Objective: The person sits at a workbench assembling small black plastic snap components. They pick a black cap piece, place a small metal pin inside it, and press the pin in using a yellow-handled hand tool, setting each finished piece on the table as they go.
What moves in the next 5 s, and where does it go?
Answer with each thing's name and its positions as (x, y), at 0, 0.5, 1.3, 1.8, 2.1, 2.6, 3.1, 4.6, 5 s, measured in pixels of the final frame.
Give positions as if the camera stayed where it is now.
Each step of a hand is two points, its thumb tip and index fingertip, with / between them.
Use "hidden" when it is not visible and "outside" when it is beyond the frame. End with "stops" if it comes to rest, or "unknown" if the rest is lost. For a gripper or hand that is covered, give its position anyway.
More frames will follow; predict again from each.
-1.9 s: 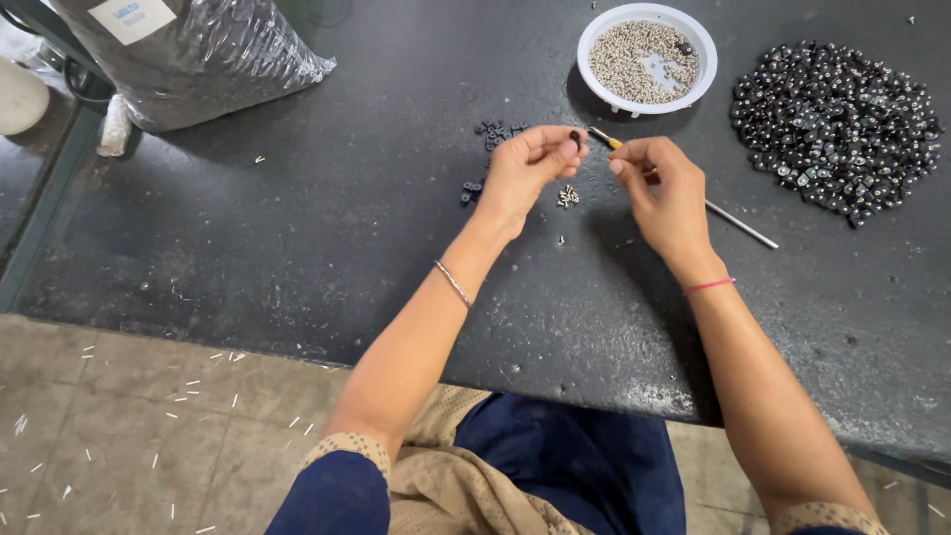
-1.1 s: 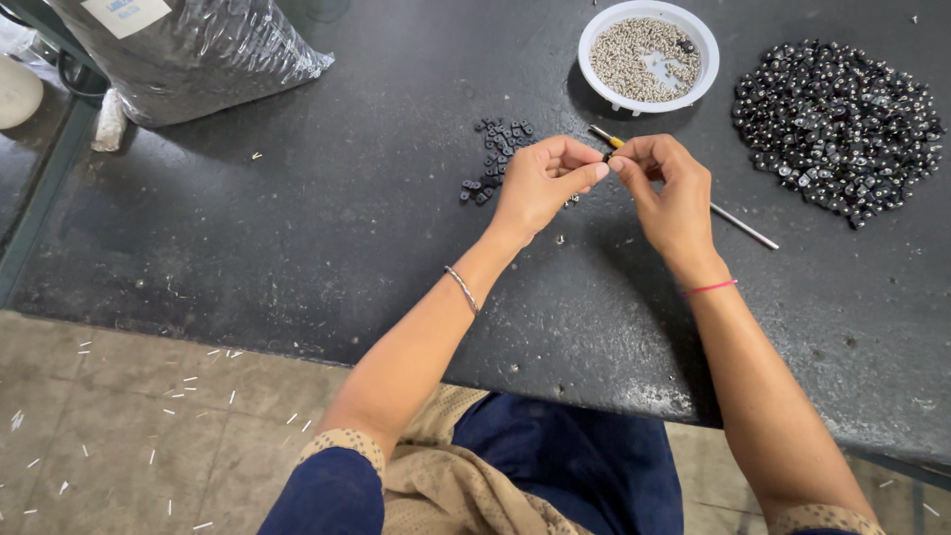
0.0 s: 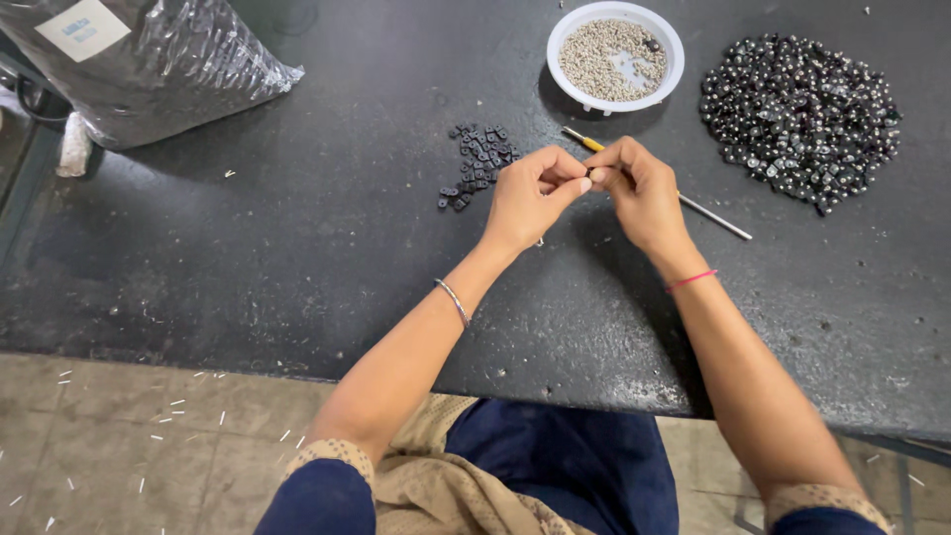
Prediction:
yellow-handled hand tool: (657, 183) (674, 198) (679, 184) (684, 186) (683, 186) (671, 188) (684, 189) stops
small black plastic cap: (588, 174) (569, 155) (564, 153) (567, 153) (565, 152) (559, 162) stops
left hand: (584, 182)/(579, 179) (562, 170)/(562, 138) (558, 156)/(564, 144) (560, 154)/(565, 143) (557, 154)/(561, 143) (554, 167)/(558, 154) stops
right hand: (596, 169)/(593, 166) (643, 183)/(654, 178) (627, 180)/(628, 159) (629, 177)/(631, 158) (626, 180)/(628, 161) (623, 178)/(618, 166) (635, 171)/(632, 171) (634, 190)/(654, 166) (636, 185)/(655, 169)

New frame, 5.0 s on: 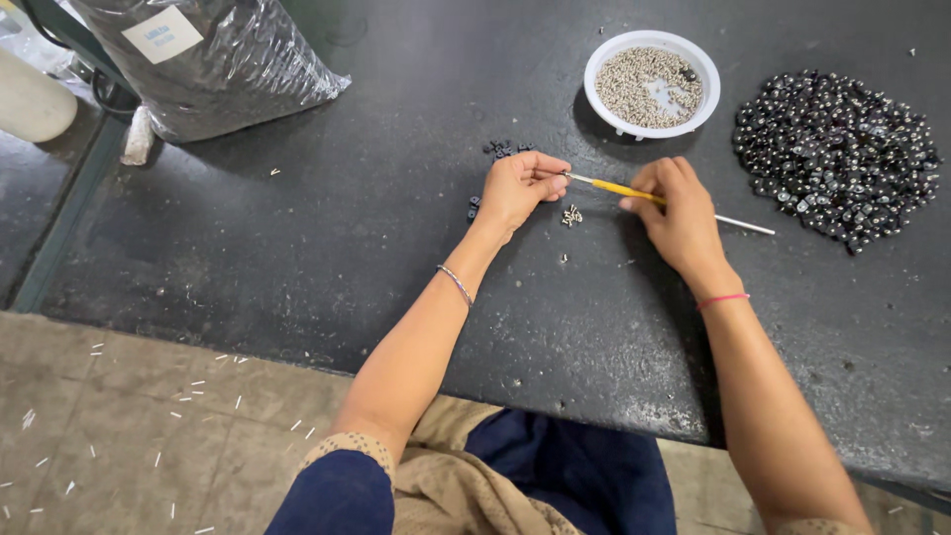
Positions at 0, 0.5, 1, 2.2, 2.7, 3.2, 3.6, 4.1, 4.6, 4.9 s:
yellow-handled hand tool: (669, 202) (689, 211) (677, 224) stops
small black plastic cap: (566, 174) (567, 170) (625, 191) hidden hidden hidden hidden hidden hidden hidden
small black plastic cap: hidden hidden hidden hidden (493, 124) (576, 160) (601, 179) (608, 181) (610, 186) (614, 188)
left hand: (563, 181)/(565, 167) (560, 176)/(568, 160) (581, 199)/(574, 161) (482, 137)/(483, 127) (485, 122)/(485, 121) (568, 167)/(573, 152) (593, 187)/(593, 177) (599, 189)/(599, 181) (605, 193)/(602, 188) (606, 196)/(605, 189)
right hand: (628, 201)/(646, 188) (653, 182)/(662, 179) (639, 191)/(638, 185) (630, 197)/(624, 186) (594, 219)/(592, 206) (601, 200)/(602, 194) (621, 186)/(619, 178) stops

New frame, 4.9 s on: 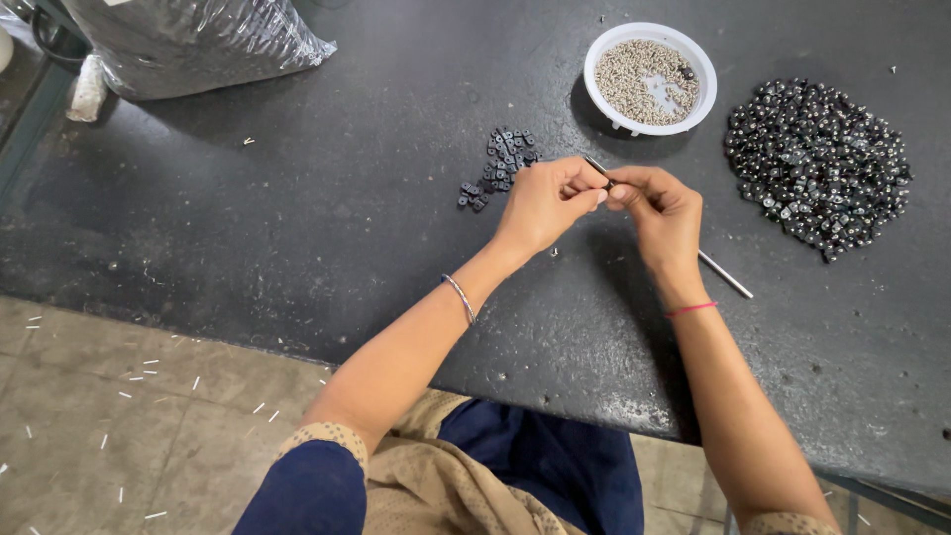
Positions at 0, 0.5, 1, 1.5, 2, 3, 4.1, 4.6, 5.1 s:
small black plastic cap: (609, 186) (612, 185) (578, 143) (574, 136) (570, 143) (609, 173) (607, 193) (610, 181) (559, 133)
left hand: (601, 194)/(600, 186) (606, 194)/(607, 181) (568, 143)/(562, 138) (565, 141)/(579, 129) (567, 149)/(577, 143) (597, 179)/(599, 173) (601, 201)/(598, 195) (606, 189)/(613, 169) (552, 137)/(561, 127)
right hand: (615, 186)/(614, 175) (617, 183)/(617, 180) (586, 197)/(589, 181) (614, 178)/(617, 172) (622, 175)/(627, 168) (627, 177)/(631, 173) (617, 190)/(621, 186) (619, 178)/(613, 185) (627, 196)/(637, 191)

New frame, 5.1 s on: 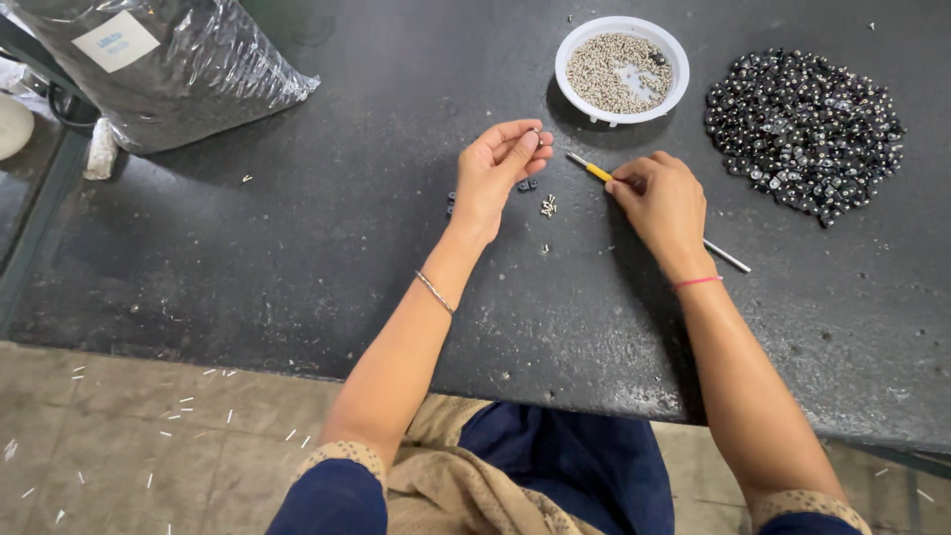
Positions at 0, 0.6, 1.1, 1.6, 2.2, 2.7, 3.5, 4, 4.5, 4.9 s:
yellow-handled hand tool: (657, 211) (642, 199) (643, 201) (648, 202) (648, 200) (649, 196) stops
small black plastic cap: (535, 134) (539, 149) (541, 157) stops
left hand: (528, 139)/(537, 128) (533, 150)/(541, 142) (536, 158)/(543, 150) stops
right hand: (612, 186)/(621, 180) (592, 179)/(598, 168) (588, 184)/(594, 172) (595, 179)/(595, 179) (600, 188)/(611, 177) (602, 182)/(606, 174) (609, 174)/(612, 178) (607, 176)/(608, 173) (606, 188)/(623, 177) (609, 190)/(621, 178)

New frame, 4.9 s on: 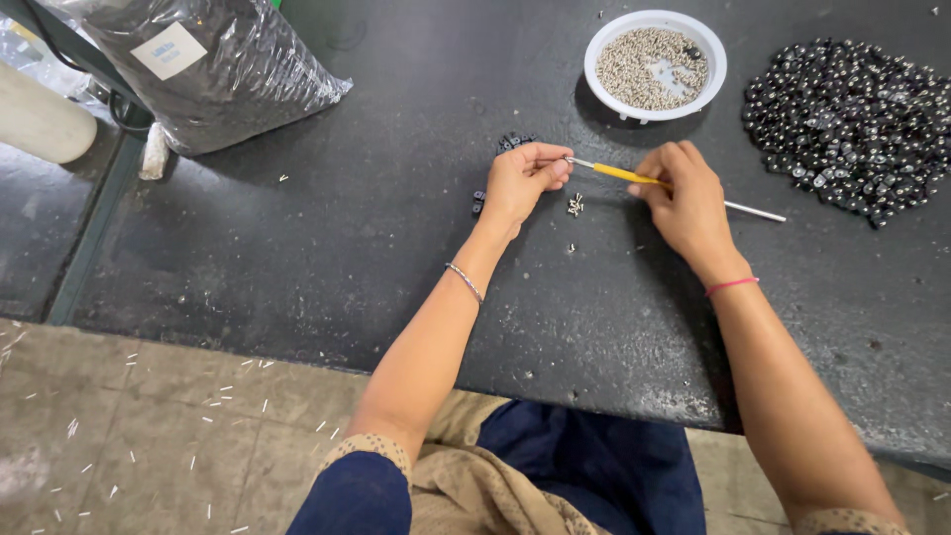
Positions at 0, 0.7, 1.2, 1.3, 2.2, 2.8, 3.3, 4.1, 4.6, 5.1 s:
small black plastic cap: (569, 159) (564, 154) (602, 193) (625, 178) hidden hidden hidden hidden hidden hidden
left hand: (564, 164)/(569, 153) (559, 163)/(566, 142) (595, 195)/(599, 155) (588, 188)/(578, 145) (485, 120)/(480, 116) (504, 162)/(497, 154) (509, 172)/(507, 165) (535, 173)/(527, 165) (524, 155)/(524, 155) (542, 180)/(542, 171)
right hand: (638, 188)/(651, 176) (650, 170)/(655, 165) (610, 193)/(608, 184) (635, 176)/(637, 167) (624, 196)/(620, 183) (625, 197)/(620, 185) (614, 197)/(611, 183) (611, 201)/(605, 187) (595, 204)/(592, 177) (594, 203)/(577, 190)

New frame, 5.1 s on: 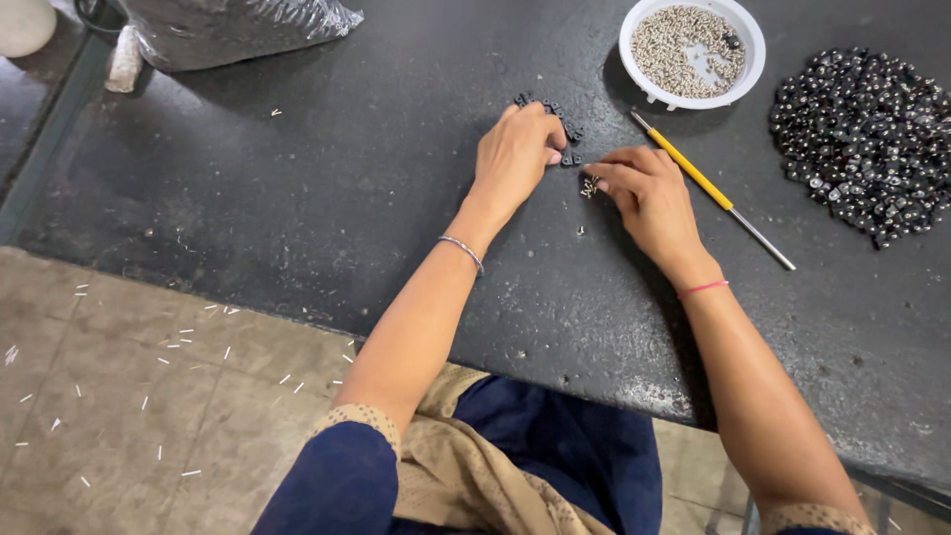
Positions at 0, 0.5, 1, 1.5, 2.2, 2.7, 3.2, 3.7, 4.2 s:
small black plastic cap: hidden hidden (597, 141) (617, 157) (616, 153) (623, 161) (626, 170) (635, 159) (600, 115)
left hand: (554, 155)/(555, 146) (551, 158)/(552, 149) (592, 149)/(591, 138) (610, 167)/(606, 157) (610, 162)/(605, 153) (617, 171)/(612, 164) (616, 174)/(616, 169) (629, 168)/(630, 157) (591, 119)/(593, 109)
right hand: (605, 187)/(590, 171) (602, 183)/(602, 173) (623, 166)/(628, 164) (641, 158)/(642, 154) (638, 161)/(639, 151) (631, 166)/(639, 160) (634, 173)/(632, 160) (642, 159)/(641, 149) (603, 190)/(600, 180)

